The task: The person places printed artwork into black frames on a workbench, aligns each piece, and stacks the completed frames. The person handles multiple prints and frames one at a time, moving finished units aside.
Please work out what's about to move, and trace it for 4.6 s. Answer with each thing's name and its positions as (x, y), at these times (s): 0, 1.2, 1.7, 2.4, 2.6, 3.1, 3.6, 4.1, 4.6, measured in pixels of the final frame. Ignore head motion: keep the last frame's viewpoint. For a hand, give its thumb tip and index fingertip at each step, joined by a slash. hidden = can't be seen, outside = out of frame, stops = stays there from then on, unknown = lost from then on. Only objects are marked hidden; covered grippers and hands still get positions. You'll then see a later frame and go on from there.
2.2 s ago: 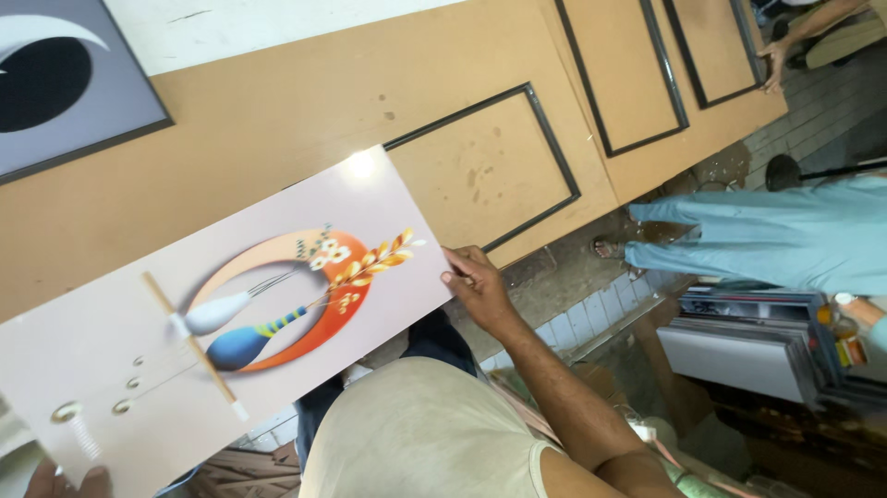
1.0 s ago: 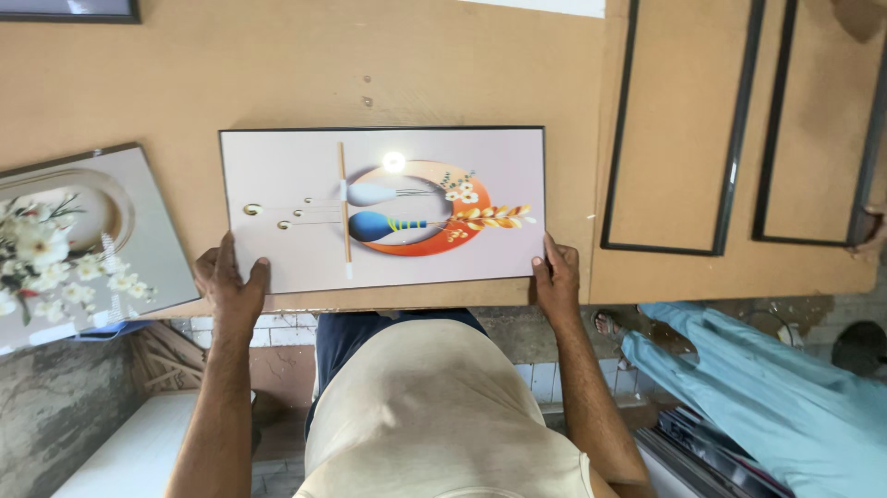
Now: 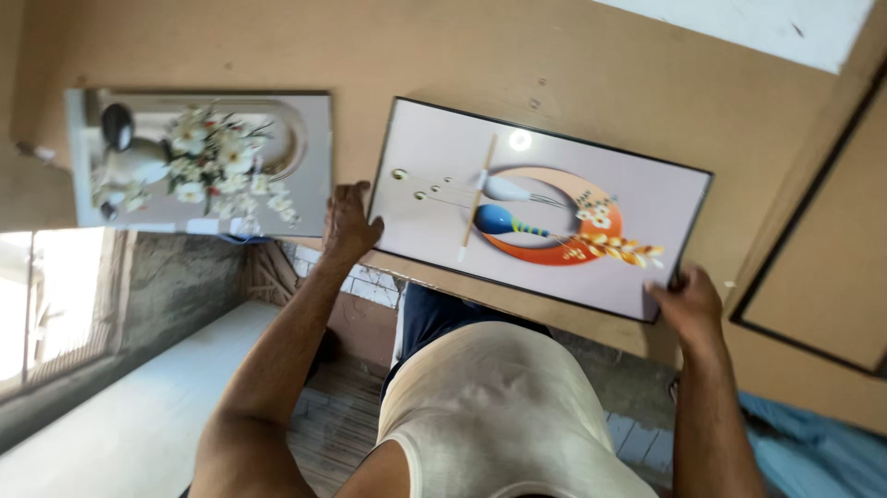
print of blue vase and orange ring: (535, 210) (524, 202) (544, 204) (380, 75) outside outside outside outside outside
black rectangular frame: (535, 210) (525, 202) (538, 205) (364, 67) outside outside outside outside outside
black rectangular frame: (820, 235) (820, 235) (820, 235) (820, 235) (820, 235) (820, 235) (820, 235) (820, 235) (589, 162)
left hand: (380, 219)/(365, 186) (512, 293)/(518, 244) (403, 248)/(362, 214) (121, 44)/(134, 22) outside outside outside (66, 43)/(54, 49) (120, 189)/(80, 187)
right hand: (646, 280)/(666, 274) (537, 186)/(573, 129) (624, 305)/(666, 314) (468, 223)/(476, 205) (370, 61)/(384, 44) outside outside (491, 62)/(526, 41) (535, 279)/(542, 263)

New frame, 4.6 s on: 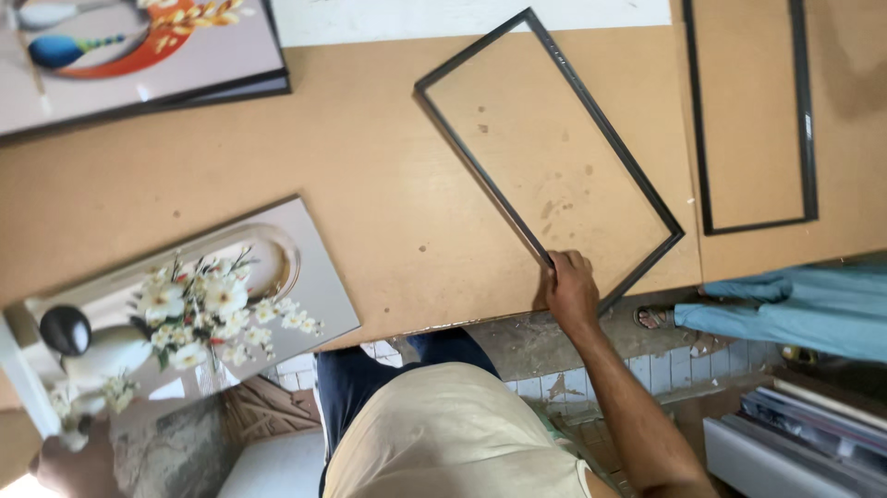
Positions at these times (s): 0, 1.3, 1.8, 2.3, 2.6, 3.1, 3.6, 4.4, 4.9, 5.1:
print of white flowers: (180, 318) (181, 318) (175, 313) (168, 326) (337, 250) (491, 205) (494, 207) (501, 212) (495, 213) (492, 210)
black rectangular frame: (549, 159) (508, 203) (508, 203) (508, 203) (508, 203) (508, 203) (508, 205) (517, 207) (509, 208) (508, 204)
left hand: (106, 393)/(56, 415) (110, 422)/(76, 422) unknown
right hand: (554, 270)/(553, 254) (339, 327)/(357, 309) (332, 319)/(358, 315) (327, 348)/(331, 310) (526, 312)/(541, 282) (638, 265)/(651, 239) (632, 264)/(647, 237) (658, 272)/(653, 262) (648, 263)/(650, 258) (650, 249)/(657, 251)

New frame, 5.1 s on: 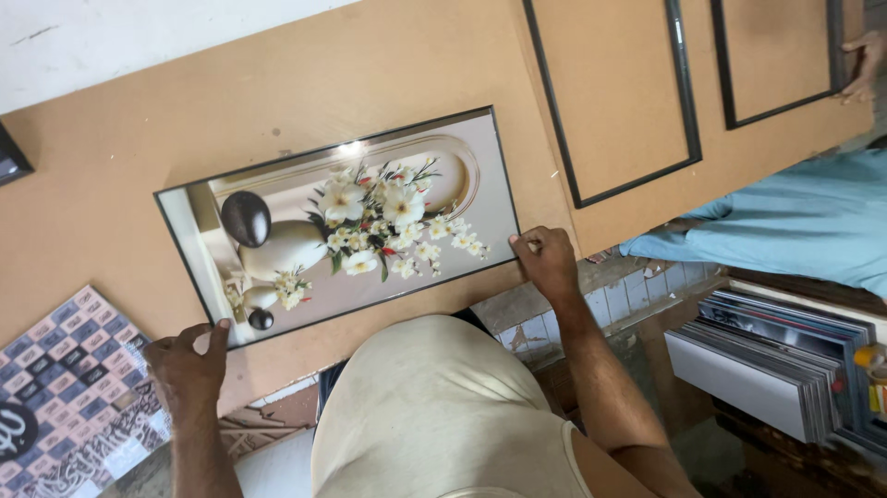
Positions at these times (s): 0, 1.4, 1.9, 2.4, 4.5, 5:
print of white flowers: (344, 225) (418, 215) (406, 224) (355, 223) outside outside
black rectangular frame: (344, 225) (411, 212) (399, 220) (353, 219) outside outside
black rectangular frame: (610, 83) (610, 83) (610, 83) (610, 83) (610, 83) (485, 78)
right hand: (513, 237)/(524, 235) (346, 227)/(348, 150) (474, 260)/(519, 223) (524, 252)/(528, 239) outside (358, 191)/(398, 168)

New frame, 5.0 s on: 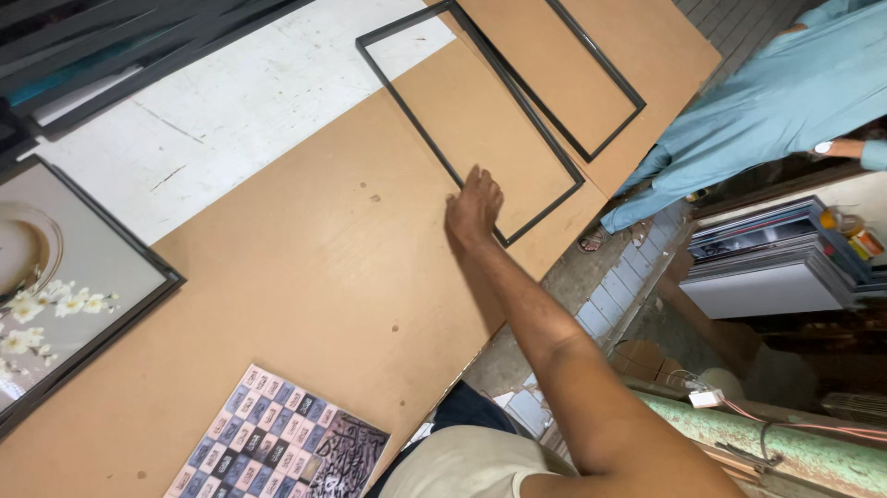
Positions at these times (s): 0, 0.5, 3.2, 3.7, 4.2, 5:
checkered calligraphy print: (277, 450) (277, 450) (353, 333) (392, 275) stops
black rectangular frame: (468, 122) (396, 214) (399, 250) (399, 250) (399, 263) (399, 269)
right hand: (443, 197)/(465, 170) (500, 282)/(494, 273) (517, 309)/(507, 283) (553, 242)/(544, 215) (544, 226)/(534, 200) (555, 231)/(551, 208)

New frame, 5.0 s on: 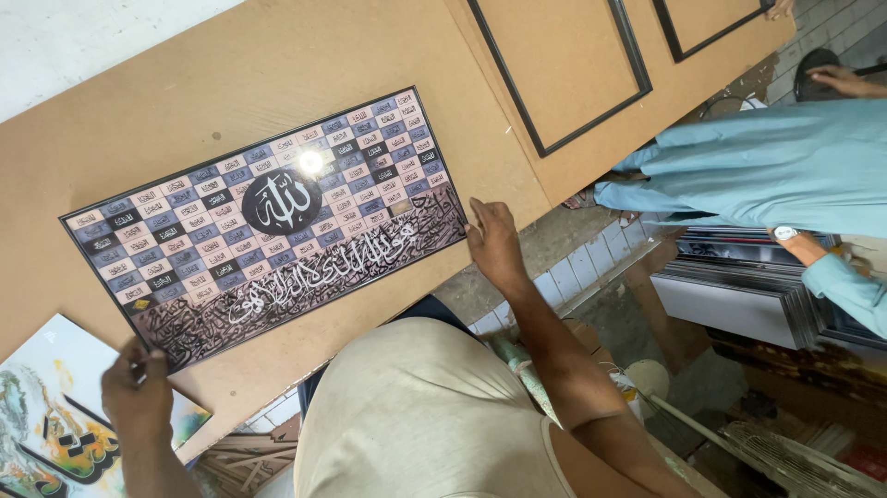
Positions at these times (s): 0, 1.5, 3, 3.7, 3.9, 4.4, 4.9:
checkered calligraphy print: (277, 228) (272, 227) (312, 230) (303, 218) (301, 217) (313, 211) (228, 216)
black rectangular frame: (277, 228) (273, 227) (310, 230) (300, 219) (299, 219) (309, 213) (218, 223)
left hand: (158, 353)/(129, 343) (167, 370)/(155, 370) (197, 256)/(125, 229) (360, 299)/(325, 260) (357, 299)/(325, 261) (212, 357)/(153, 362) outside
right hand: (468, 228)/(471, 200) (465, 226)/(467, 221) (424, 107)/(416, 96) (266, 202)/(255, 131) (263, 206)/(251, 132) (450, 227)/(475, 199) (414, 256)/(405, 234)

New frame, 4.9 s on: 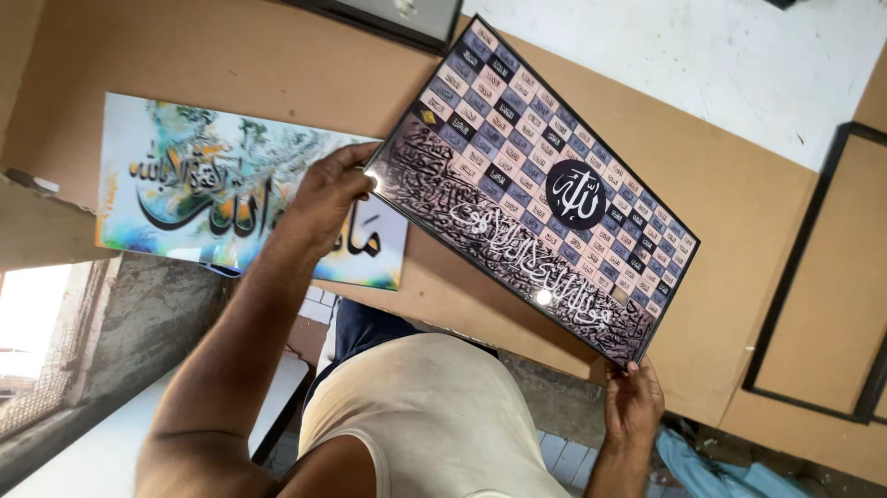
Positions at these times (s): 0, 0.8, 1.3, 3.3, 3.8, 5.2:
checkered calligraphy print: (541, 208) outside outside (451, 10) stops
black rectangular frame: (541, 208) outside outside (451, 13) stops
black rectangular frame: (825, 270) (825, 270) (825, 270) (590, 249) stops
white and turquoise calligraphy print: (243, 191) (243, 191) (243, 191) (243, 191) (243, 191) (347, 191)
left hand: (369, 185)/(379, 156) outside outside (380, 181)/(378, 213) (347, 88)/(350, 125) unknown
right hand: (634, 362)/(638, 342) outside outside (667, 397)/(680, 383) (742, 382)/(670, 373) (391, 277)/(419, 284)

